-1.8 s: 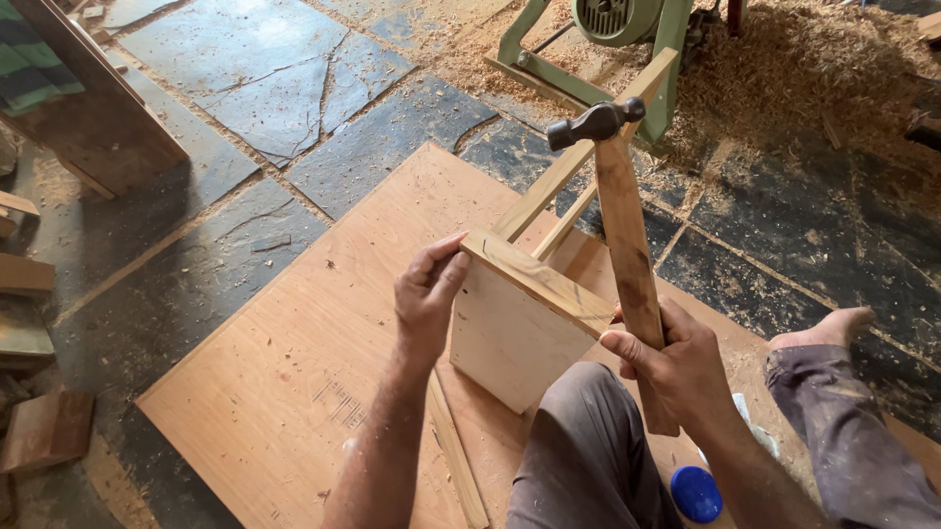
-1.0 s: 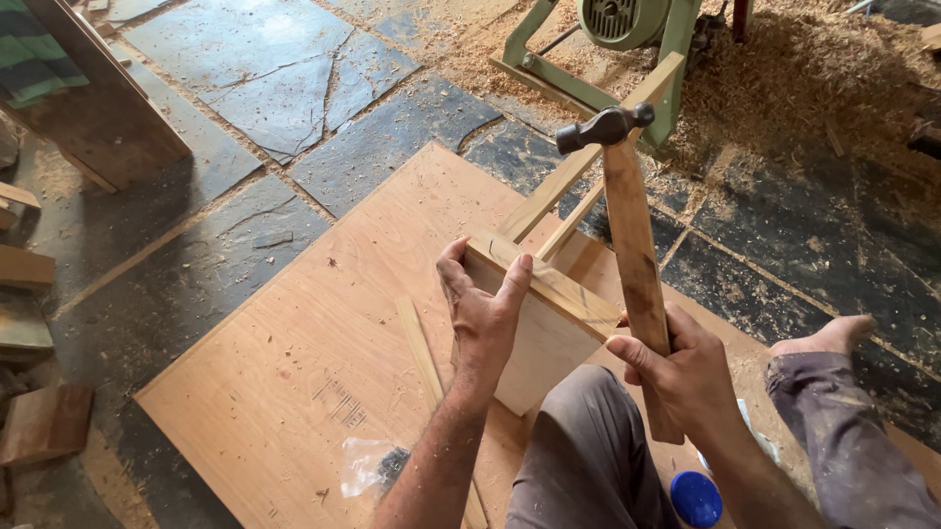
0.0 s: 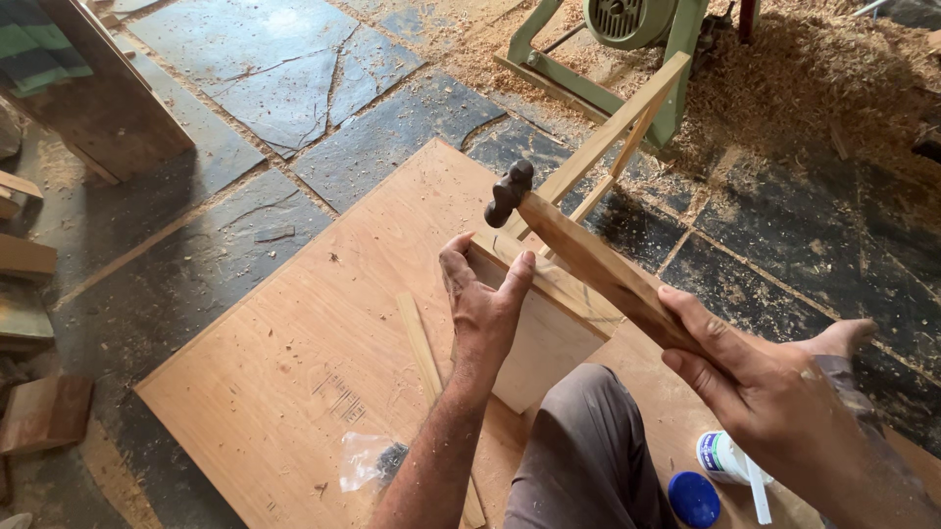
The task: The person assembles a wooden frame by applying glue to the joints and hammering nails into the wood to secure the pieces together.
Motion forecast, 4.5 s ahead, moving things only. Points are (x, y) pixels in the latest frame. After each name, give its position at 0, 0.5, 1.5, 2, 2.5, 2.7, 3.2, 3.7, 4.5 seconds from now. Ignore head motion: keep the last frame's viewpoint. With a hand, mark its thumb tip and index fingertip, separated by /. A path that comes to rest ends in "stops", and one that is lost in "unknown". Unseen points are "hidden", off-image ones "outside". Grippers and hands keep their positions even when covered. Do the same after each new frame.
ball-peen hammer with wooden handle: (625, 291) (625, 289) (626, 287) (629, 285) (642, 285) (642, 279) (614, 271) (617, 273) (677, 291)
left hand: (528, 257)/(471, 234) (526, 257)/(471, 234) (524, 257)/(469, 235) (523, 256)/(467, 235) (522, 253)/(467, 235) (518, 258)/(462, 236) (476, 258)/(489, 217) (480, 259)/(493, 221) (485, 265)/(504, 225)
right hand: (670, 369)/(672, 295) (659, 362)/(660, 286) (660, 359)/(667, 285) (671, 362)/(677, 290) (661, 351)/(677, 291) (629, 348)/(649, 312) (604, 349)/(621, 321) (608, 345)/(623, 316) (680, 355)/(690, 310)

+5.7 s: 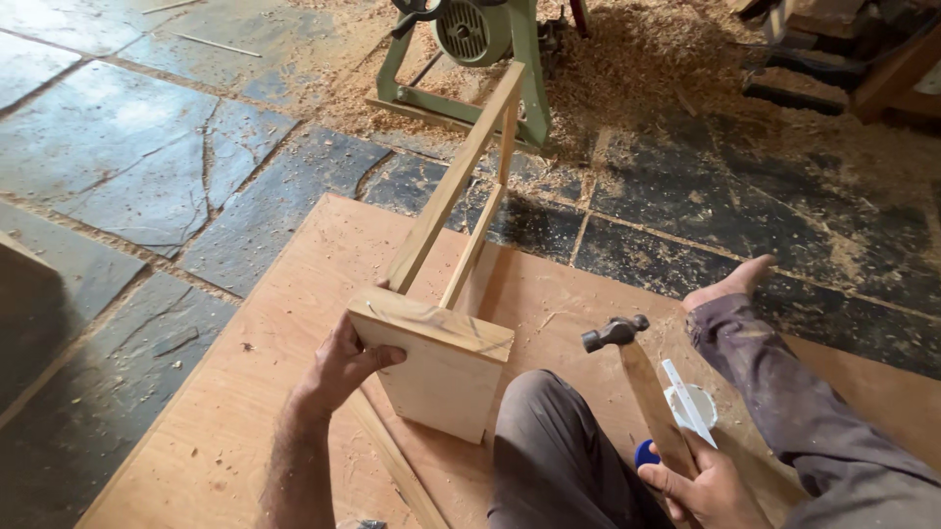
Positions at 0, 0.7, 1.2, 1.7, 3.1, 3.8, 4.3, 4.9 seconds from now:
ball-peen hammer with wooden handle: (659, 419) (639, 413) (596, 406) (599, 404) (611, 425) (616, 436) (616, 441) (612, 445)
wooden frame with plywood side panel: (438, 301) (372, 338) (346, 342) (342, 342) (341, 354) stops
small metal nail: hidden hidden hidden hidden hidden hidden (390, 484) (257, 421)
left hand: (402, 354)/(383, 288) (415, 377)/(345, 357) (397, 375)/(311, 368) (388, 364)/(342, 350) (385, 377)/(342, 359) (388, 489)/(381, 473) (384, 478)/(385, 479) (254, 425)/(233, 404)
right hand: (643, 469)/(652, 448) (627, 454)/(633, 441) (578, 395)/(579, 403) (581, 395)/(585, 412) (594, 403)/(593, 418) (606, 421)/(603, 432) (606, 428)/(604, 438) (600, 430)/(597, 438)

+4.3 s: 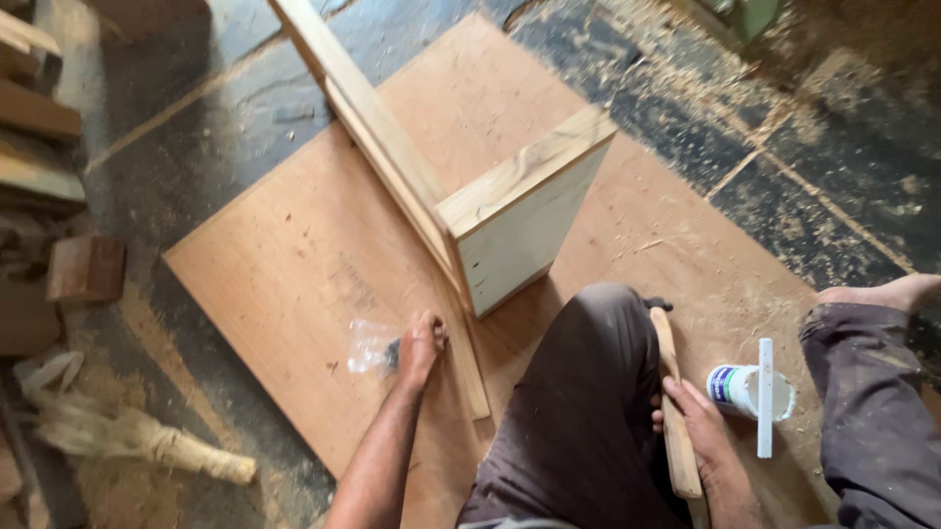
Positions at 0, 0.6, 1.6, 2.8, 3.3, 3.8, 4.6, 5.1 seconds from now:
ball-peen hammer with wooden handle: (673, 397) (666, 397) (883, 317) (827, 171) (820, 224) (831, 175) (835, 264) (846, 299)
small metal nail: (441, 332) (351, 231) (581, 126) (579, 134) (587, 144) hidden hidden (586, 143)
left hand: (438, 324)/(438, 326) (347, 234)/(333, 205) (577, 128)/(567, 127) (569, 142)/(564, 145) (574, 143)/(572, 143) (570, 142)/(571, 144) (566, 148)/(558, 132) (574, 171)/(539, 144)
right hand: (670, 381)/(661, 388) (661, 380)/(653, 384) (834, 336)/(901, 267) (768, 199)/(799, 103) (764, 221)/(765, 144) (772, 202)/(806, 107) (781, 277)/(832, 176) (808, 317)/(860, 230)

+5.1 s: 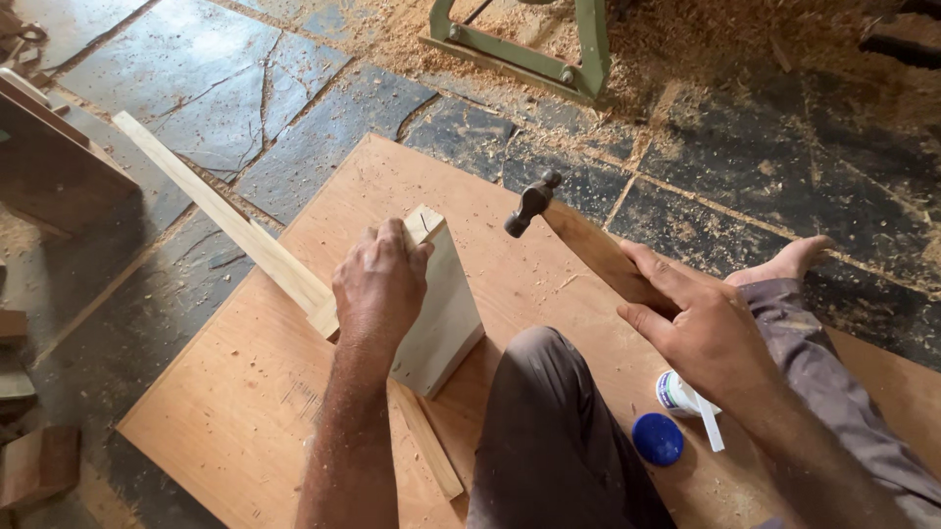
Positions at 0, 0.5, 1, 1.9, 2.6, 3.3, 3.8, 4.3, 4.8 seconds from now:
ball-peen hammer with wooden handle: (640, 291) (593, 291) (487, 246) (599, 221) (597, 221) (591, 219) (583, 208) (561, 180) (579, 218)
wooden frame with plywood side panel: (346, 301) (342, 301) (332, 307) (335, 313) stops
right hand: (621, 313)/(629, 238) (558, 304)/(572, 279) (473, 256)/(461, 204) (528, 225)/(507, 162) (522, 223)/(497, 170) (519, 225)/(501, 173) (524, 214)/(514, 149) (519, 197)/(504, 120) (511, 214)/(503, 169)

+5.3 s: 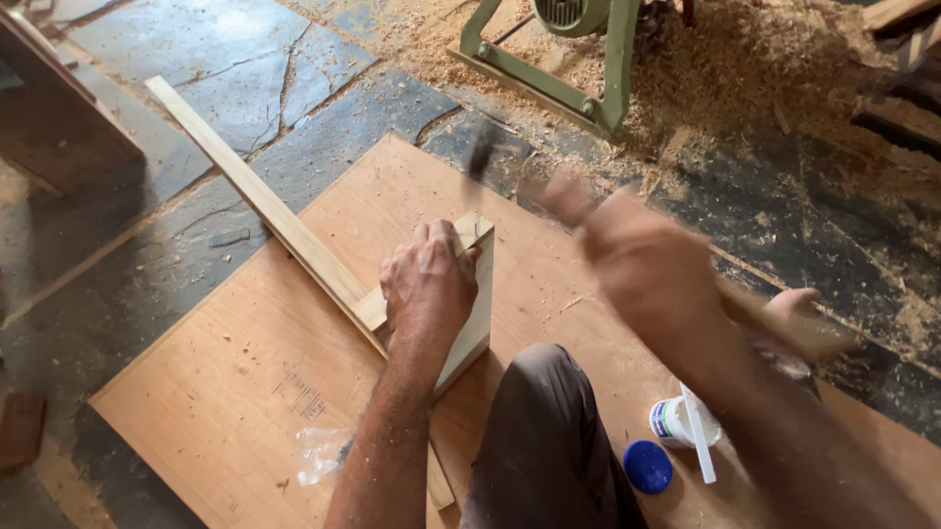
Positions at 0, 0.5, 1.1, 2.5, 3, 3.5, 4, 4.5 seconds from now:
ball-peen hammer with wooden handle: (640, 247) (637, 213) (625, 283) (617, 371) (622, 289) (627, 249) (618, 293) (620, 267)
left hand: (475, 256)/(448, 243) (475, 253)/(447, 238) (468, 256)/(444, 241) (418, 284)/(400, 255) (441, 281)/(421, 246) (441, 283)/(416, 248) (445, 281)/(425, 245) (441, 287)/(420, 251)
right hand: (584, 225)/(577, 173) (596, 219)/(602, 201) (587, 280)/(589, 218) (589, 370)/(610, 318) (556, 278)/(551, 226) (576, 254)/(592, 192) (567, 277)/(546, 233) (573, 264)/(584, 206)

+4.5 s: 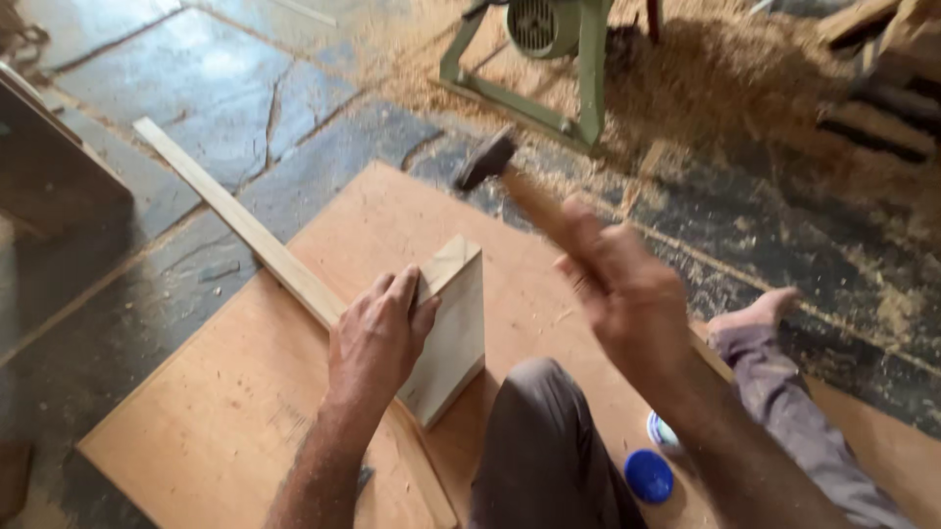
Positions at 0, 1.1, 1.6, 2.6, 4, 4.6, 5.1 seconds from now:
ball-peen hammer with wooden handle: (603, 272) (583, 301) (581, 304) (593, 322) (651, 509) (643, 464) (623, 225)
wooden frame with plywood side panel: (360, 314) (366, 306) (367, 307) (367, 302) (442, 231) (437, 240) (405, 244)
left hand: (434, 303)/(412, 269) (350, 296)/(355, 269) (411, 341)/(393, 294) (432, 353)/(399, 328) (530, 223)/(497, 180) (536, 244)/(507, 198) (549, 201)/(527, 200)
right hand: (559, 272)/(565, 216) (550, 299)/(558, 267) (545, 296)/(558, 266) (548, 297)/(569, 300) (636, 514)/(646, 477) (632, 473)/(635, 444) (603, 217)/(609, 191)

